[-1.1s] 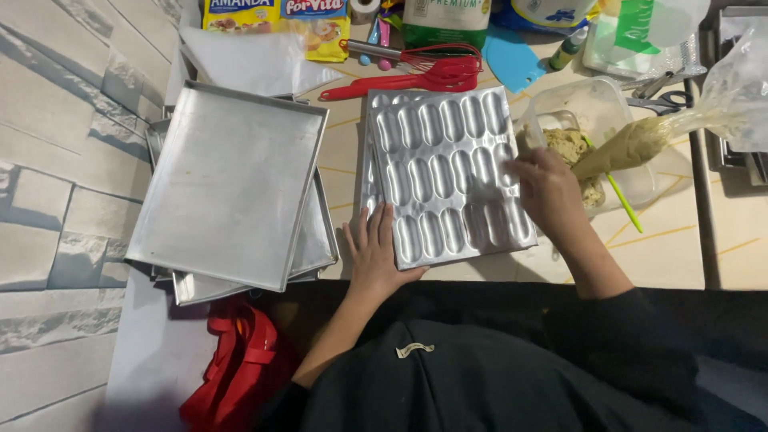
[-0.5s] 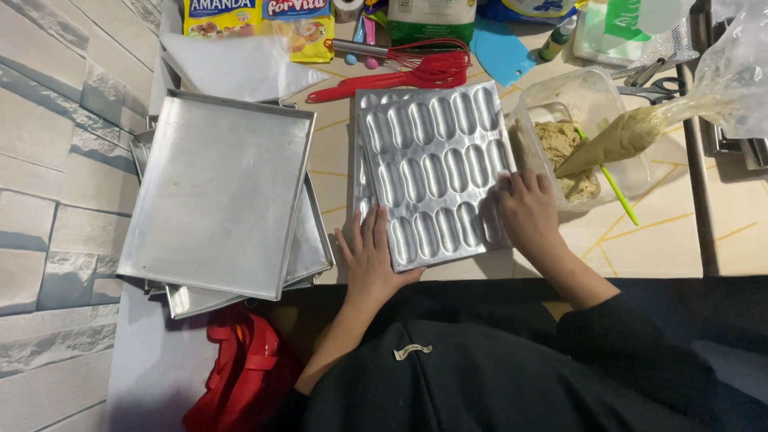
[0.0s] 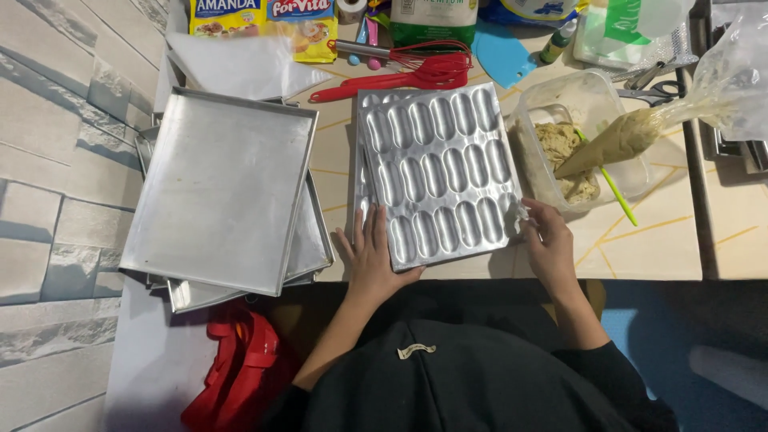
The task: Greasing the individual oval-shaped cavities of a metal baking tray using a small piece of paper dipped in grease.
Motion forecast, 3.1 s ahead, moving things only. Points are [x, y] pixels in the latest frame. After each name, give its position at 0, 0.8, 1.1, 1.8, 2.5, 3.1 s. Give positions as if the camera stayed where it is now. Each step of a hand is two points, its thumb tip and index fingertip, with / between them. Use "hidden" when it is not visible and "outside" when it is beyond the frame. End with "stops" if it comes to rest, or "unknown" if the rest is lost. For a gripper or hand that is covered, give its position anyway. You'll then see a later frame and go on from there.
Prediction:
metal baking tray with oval cavities: [442, 176] [421, 172] stops
small piece of white greasing paper: [523, 212] [499, 123] [447, 71] [452, 79] [510, 200] [430, 256]
right hand: [525, 223]/[523, 200] [497, 130]/[492, 114] [459, 77]/[443, 64] [464, 97]/[451, 94] [519, 211]/[513, 193] [444, 260]/[431, 254]

